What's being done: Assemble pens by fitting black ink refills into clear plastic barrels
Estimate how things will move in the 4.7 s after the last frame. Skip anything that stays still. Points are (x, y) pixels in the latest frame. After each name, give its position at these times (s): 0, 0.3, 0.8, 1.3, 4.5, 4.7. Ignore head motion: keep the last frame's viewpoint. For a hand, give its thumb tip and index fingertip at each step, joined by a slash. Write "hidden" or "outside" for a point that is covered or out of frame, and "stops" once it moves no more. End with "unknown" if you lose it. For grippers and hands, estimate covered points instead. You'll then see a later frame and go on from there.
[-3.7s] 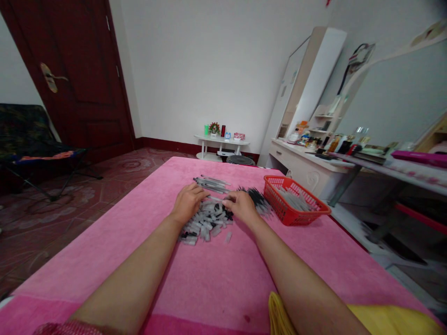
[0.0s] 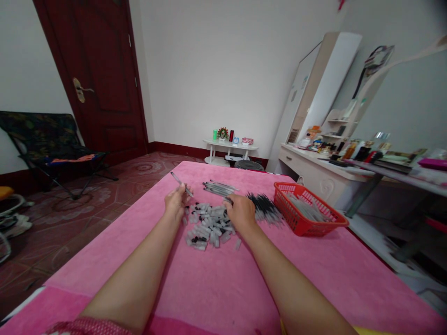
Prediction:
clear plastic pen barrel: (182, 184) (196, 184) (219, 197) stops
left hand: (187, 183)/(188, 186) (197, 189)/(198, 186) (209, 198)/(213, 196) (207, 200)/(214, 197) stops

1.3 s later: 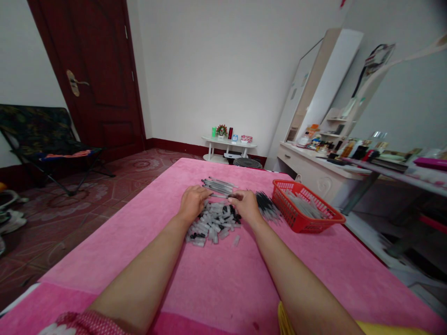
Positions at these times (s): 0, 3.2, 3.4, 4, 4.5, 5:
clear plastic pen barrel: (219, 195) (219, 197) (219, 197) (233, 181) (212, 189) (191, 185)
left hand: (206, 197)/(213, 194) (207, 198)/(212, 196) (205, 198)/(211, 195) (207, 188)/(202, 172) (212, 186)/(213, 185) (186, 176)/(188, 183)
right hand: (229, 199)/(228, 198) (231, 202)/(229, 200) (231, 203)/(229, 199) (237, 189)/(235, 193) (223, 197)/(225, 201) (252, 196)/(249, 199)

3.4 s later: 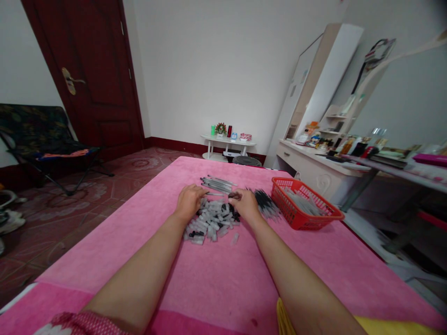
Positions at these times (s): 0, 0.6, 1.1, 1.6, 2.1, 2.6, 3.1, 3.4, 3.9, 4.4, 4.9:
clear plastic pen barrel: (218, 195) (232, 178) (210, 187) (189, 183) (213, 181) (270, 169) (269, 175) (279, 178) (292, 188) hidden hidden
black ink refill: hidden hidden hidden (246, 188) (223, 185) hidden hidden hidden hidden hidden hidden
left hand: (203, 196)/(209, 193) (205, 186)/(199, 170) (210, 184)/(211, 183) (184, 174)/(186, 181) (218, 178)/(219, 185) (171, 182)/(177, 183) (175, 181)/(181, 184) (176, 181)/(182, 184) (177, 181)/(183, 185) stops
right hand: (229, 201)/(227, 197) (235, 187)/(234, 190) (221, 195)/(223, 199) (250, 194)/(248, 197) (222, 195)/(221, 185) (277, 178)/(278, 175) (274, 180)/(273, 176) (278, 180)/(280, 177) (287, 187)/(293, 187) (236, 192)/(235, 191) (232, 195)/(231, 194)

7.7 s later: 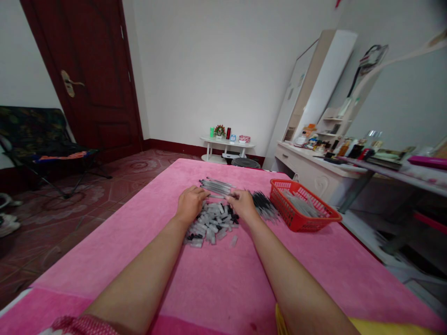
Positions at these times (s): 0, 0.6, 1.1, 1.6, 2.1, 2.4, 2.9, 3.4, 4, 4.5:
clear plastic pen barrel: (217, 195) (217, 195) (217, 197) (217, 197) (217, 196) (218, 196) (221, 185) (183, 185) (214, 187) (295, 170)
black ink refill: hidden hidden hidden hidden hidden hidden hidden (237, 189) (223, 191) hidden
left hand: (208, 197)/(210, 195) (207, 198)/(210, 196) (207, 198)/(210, 196) (207, 198)/(210, 197) (206, 198)/(210, 196) (208, 196)/(211, 190) (206, 189)/(205, 178) (181, 178)/(184, 184) (217, 186)/(219, 192) (181, 183)/(185, 185)
right hand: (226, 197)/(227, 202) (226, 198)/(227, 202) (226, 199)/(227, 201) (227, 200)/(226, 201) (229, 202)/(226, 199) (226, 200)/(225, 199) (227, 191)/(228, 194) (244, 198)/(242, 203) (223, 197)/(220, 191) (298, 179)/(300, 177)

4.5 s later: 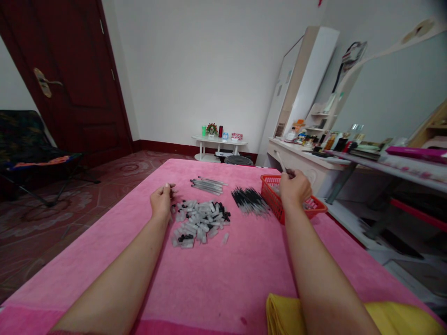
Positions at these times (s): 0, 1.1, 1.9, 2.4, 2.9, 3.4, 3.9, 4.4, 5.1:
clear plastic pen barrel: hidden (207, 189) (187, 178) (177, 176) (206, 194) (206, 195) stops
left hand: (170, 184)/(174, 186) (175, 185)/(180, 188) (194, 182)/(201, 182) (181, 181)/(184, 184) (197, 197)/(200, 194) stops
right hand: (285, 174)/(287, 171) (215, 195)/(216, 192) (200, 194)/(200, 199) (207, 200)/(208, 195) (216, 189)/(217, 201) (215, 193)/(217, 197) (216, 195)/(217, 198) stops

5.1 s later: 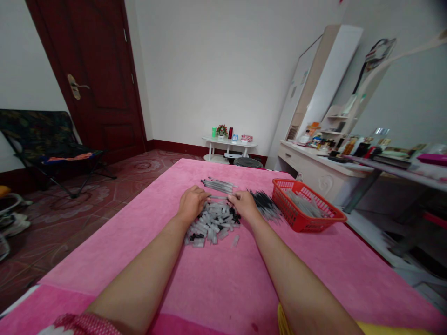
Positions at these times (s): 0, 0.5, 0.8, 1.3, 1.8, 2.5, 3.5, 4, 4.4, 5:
clear plastic pen barrel: (219, 197) (219, 197) (218, 197) (233, 174) (187, 183) (213, 185) (288, 173) (291, 185) hidden hidden
black ink refill: hidden hidden hidden hidden (219, 203) (225, 190) hidden hidden hidden hidden
left hand: (209, 198)/(211, 197) (208, 198)/(211, 197) (208, 198)/(210, 196) (204, 188)/(198, 174) (190, 178)/(194, 182) (209, 177)/(219, 172) (177, 183)/(185, 186) (179, 184)/(187, 186) (180, 184)/(187, 187) (184, 184)/(190, 188)
right hand: (228, 198)/(228, 201) (233, 199)/(231, 197) (227, 202)/(225, 197) (236, 187)/(234, 190) (225, 211)/(229, 213) (226, 194)/(223, 192) (287, 176)/(287, 172) (293, 187)/(291, 183) unknown

